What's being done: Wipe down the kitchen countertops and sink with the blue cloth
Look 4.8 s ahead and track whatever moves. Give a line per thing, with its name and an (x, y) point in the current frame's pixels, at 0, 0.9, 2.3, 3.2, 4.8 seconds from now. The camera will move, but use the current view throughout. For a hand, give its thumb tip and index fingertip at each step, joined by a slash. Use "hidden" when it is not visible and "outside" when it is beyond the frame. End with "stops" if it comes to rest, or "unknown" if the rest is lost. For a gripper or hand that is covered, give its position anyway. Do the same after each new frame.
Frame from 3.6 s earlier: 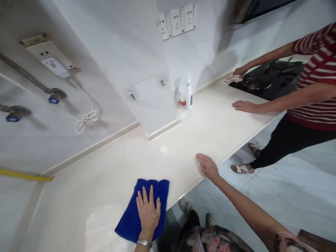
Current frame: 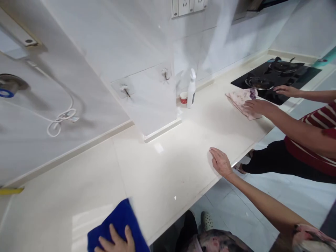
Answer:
blue cloth: (117, 232) (168, 161) (127, 146) (130, 157) outside
left hand: (128, 228)/(108, 227) (182, 157)/(177, 146) (136, 137)/(139, 135) (139, 148)/(138, 141) (44, 251)/outside

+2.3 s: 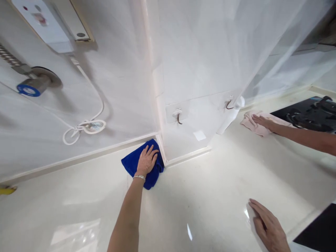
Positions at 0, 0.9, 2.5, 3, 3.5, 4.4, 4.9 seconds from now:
blue cloth: (143, 163) (145, 180) outside (119, 244) (190, 199) (201, 173) (170, 186)
left hand: (156, 155)/(158, 152) (157, 171)/(157, 160) outside unknown

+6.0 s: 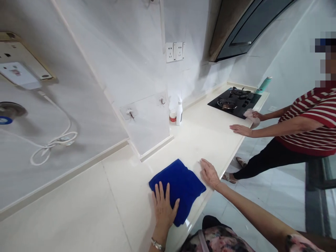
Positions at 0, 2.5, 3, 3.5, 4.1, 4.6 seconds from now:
blue cloth: (177, 189) (165, 197) (141, 200) (131, 180) (74, 208) outside
right hand: (203, 170)/(198, 162) (157, 205)/(152, 188) (132, 206)/(125, 192) (123, 183)/(123, 170) (58, 215)/(66, 197) outside

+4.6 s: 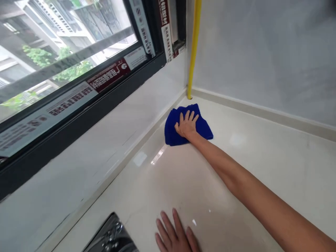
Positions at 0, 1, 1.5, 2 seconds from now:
blue cloth: (186, 125) (144, 210) outside outside
right hand: (178, 124)/(183, 113) (134, 223)/(120, 216) outside outside

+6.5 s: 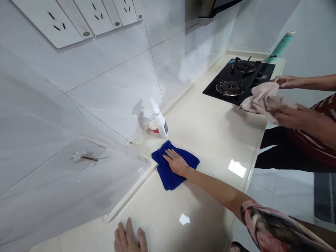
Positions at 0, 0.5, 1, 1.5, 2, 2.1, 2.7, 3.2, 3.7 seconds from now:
blue cloth: (174, 164) (158, 148) (172, 161) (185, 244) outside outside outside outside outside
left hand: (140, 231)/(129, 220) (139, 233)/(129, 221) (139, 233)/(130, 222) (143, 244)/(137, 230) outside outside outside unknown
right hand: (170, 164)/(163, 156) (152, 148)/(146, 144) (164, 163)/(161, 155) (172, 249)/(164, 230) outside outside outside outside unknown

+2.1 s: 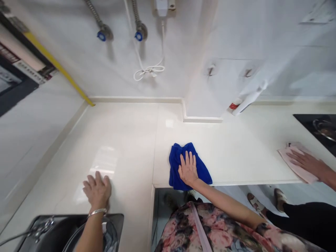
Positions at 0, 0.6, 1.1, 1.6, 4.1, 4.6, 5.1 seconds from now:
blue cloth: (188, 167) (151, 174) (130, 169) (134, 202) outside (62, 190) (101, 165)
left hand: (105, 176)/(96, 172) (108, 180)/(99, 175) outside outside unknown
right hand: (179, 166)/(181, 154) (144, 183)/(138, 170) (124, 176)/(116, 167) (129, 216)/(113, 217) outside (52, 194)/(43, 200) (93, 172)/(89, 163)

